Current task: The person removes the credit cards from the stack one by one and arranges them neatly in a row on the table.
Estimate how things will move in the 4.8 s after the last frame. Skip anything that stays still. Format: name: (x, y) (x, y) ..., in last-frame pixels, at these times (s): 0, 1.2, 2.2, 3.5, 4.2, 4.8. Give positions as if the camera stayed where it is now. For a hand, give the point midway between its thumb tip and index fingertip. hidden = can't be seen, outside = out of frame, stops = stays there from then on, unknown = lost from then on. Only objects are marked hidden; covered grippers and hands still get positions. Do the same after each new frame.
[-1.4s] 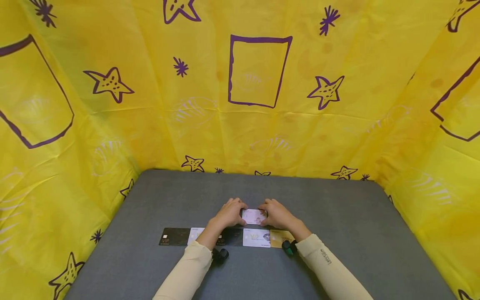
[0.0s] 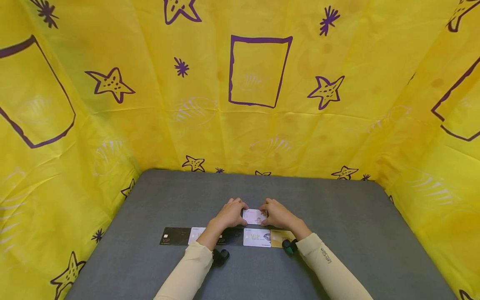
pale pink patterned card: (254, 217) (255, 216) (260, 214) (274, 219) (282, 222) (291, 225)
left hand: (245, 219) (247, 219) (251, 216) (264, 221) (272, 225) (280, 228)
right hand: (257, 221) (258, 220) (263, 217) (277, 222) (286, 226) (296, 229)

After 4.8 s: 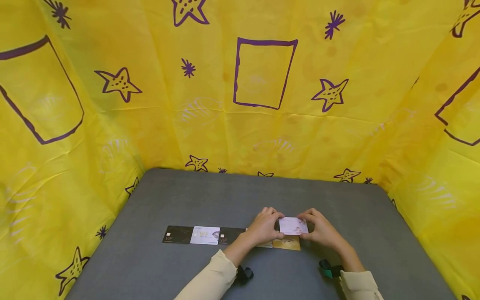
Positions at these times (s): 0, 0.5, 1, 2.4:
pale pink patterned card: (293, 226) (301, 230) (308, 235) (313, 243)
left hand: (282, 229) (290, 233) (297, 238) (303, 246)
right hand: (298, 230) (306, 233) (311, 238) (317, 250)

